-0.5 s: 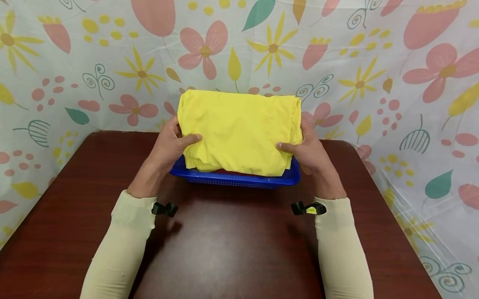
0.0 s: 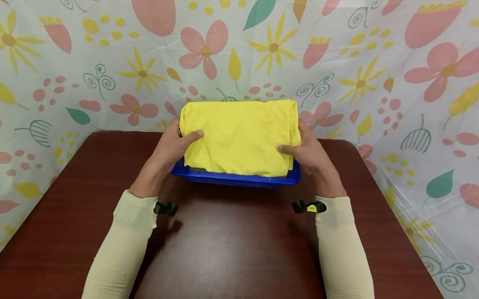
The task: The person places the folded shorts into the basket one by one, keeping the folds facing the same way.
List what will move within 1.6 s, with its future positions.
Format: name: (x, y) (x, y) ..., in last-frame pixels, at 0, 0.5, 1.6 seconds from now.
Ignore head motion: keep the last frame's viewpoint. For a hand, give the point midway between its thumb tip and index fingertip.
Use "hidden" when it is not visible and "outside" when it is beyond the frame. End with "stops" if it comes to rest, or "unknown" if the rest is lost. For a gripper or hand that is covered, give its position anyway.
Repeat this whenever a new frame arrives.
left hand: (208, 127) (208, 132) (197, 129)
right hand: (289, 132) (288, 138) (287, 142)

